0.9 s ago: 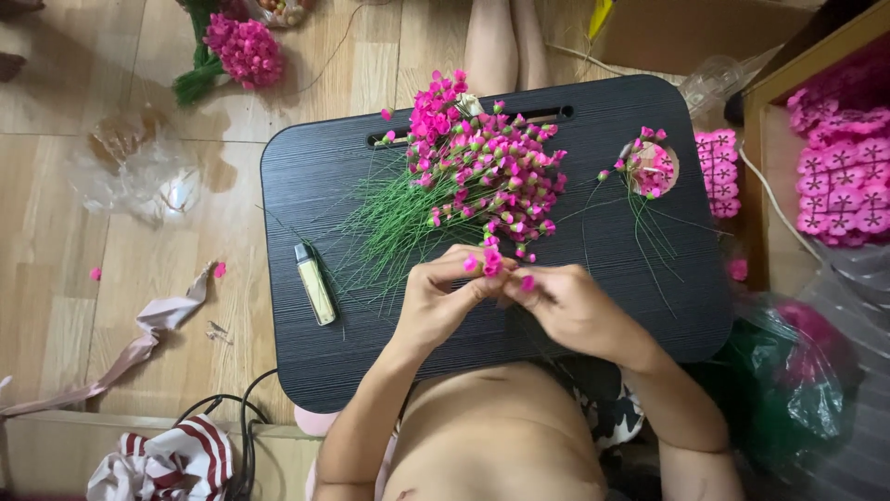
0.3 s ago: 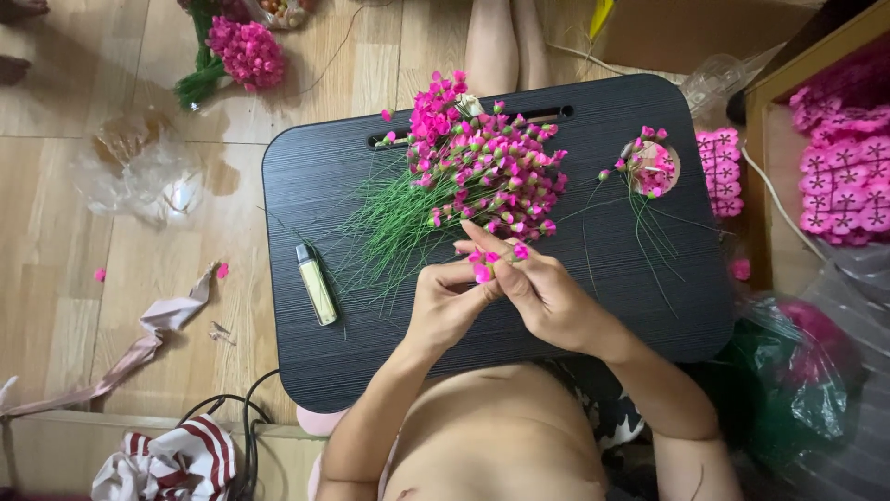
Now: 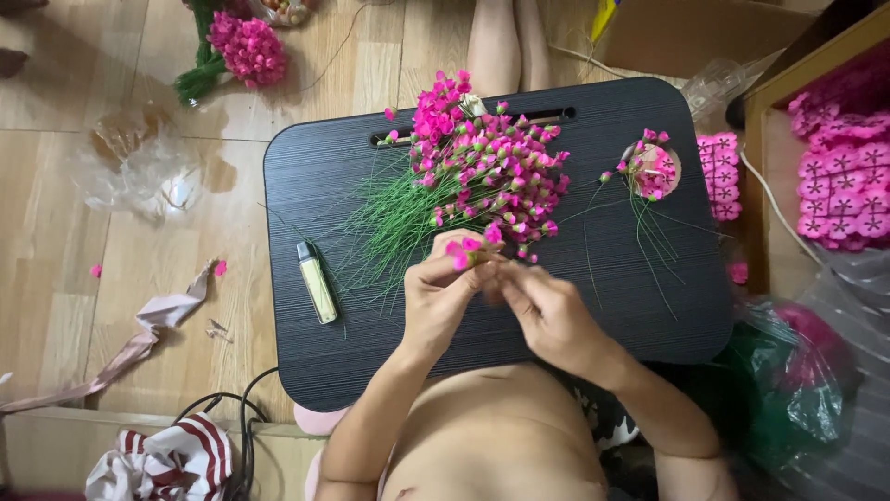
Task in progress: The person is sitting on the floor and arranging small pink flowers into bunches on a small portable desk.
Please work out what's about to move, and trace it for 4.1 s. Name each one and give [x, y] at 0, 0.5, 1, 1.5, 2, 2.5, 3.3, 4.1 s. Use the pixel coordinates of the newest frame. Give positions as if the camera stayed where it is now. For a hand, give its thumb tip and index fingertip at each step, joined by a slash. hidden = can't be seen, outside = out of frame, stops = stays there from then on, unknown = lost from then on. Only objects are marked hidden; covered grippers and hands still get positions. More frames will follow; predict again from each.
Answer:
small bunch of pink flowers with green stems: [478, 259] [471, 268] [469, 264] [481, 282] [502, 306] [500, 323] [497, 370] [476, 347]
left hand: [497, 260]/[497, 260] [482, 278]/[491, 274] [489, 270]/[497, 273] [500, 292]/[502, 280] [501, 311]/[489, 305] [492, 328]/[480, 330] [482, 367]/[463, 370] [419, 360]/[411, 361]
right hand: [505, 288]/[487, 272] [492, 309]/[499, 351] [500, 300]/[519, 341] [506, 291]/[501, 297] [522, 297]/[513, 305] [513, 321]/[509, 311] [495, 377]/[525, 352] [566, 318]/[566, 320]

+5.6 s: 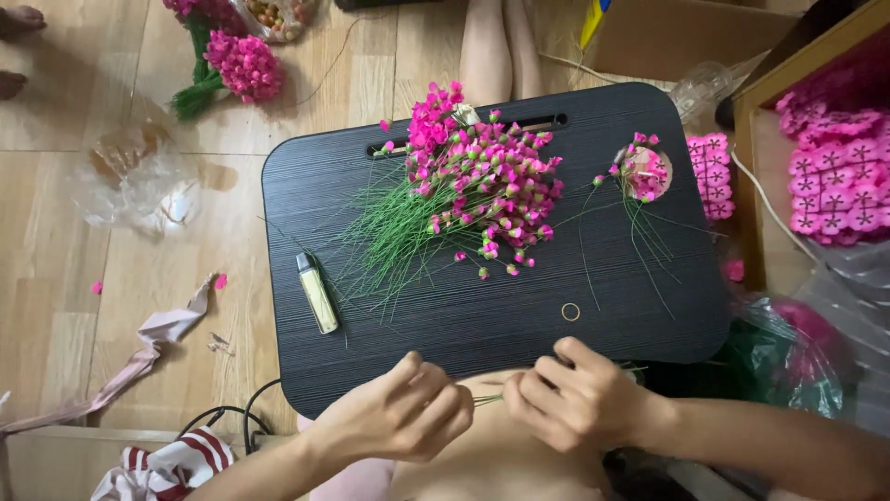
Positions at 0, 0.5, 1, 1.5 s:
small bunch of pink flowers with green stems: [487, 399] [474, 408] [476, 399] [512, 252]
left hand: [451, 402]/[454, 391] [399, 421]/[409, 401] [398, 408]/[405, 390] [399, 259]/[404, 243]
right hand: [516, 393]/[521, 387] [558, 392]/[563, 386] [573, 377]/[572, 378] [551, 293]/[547, 307]

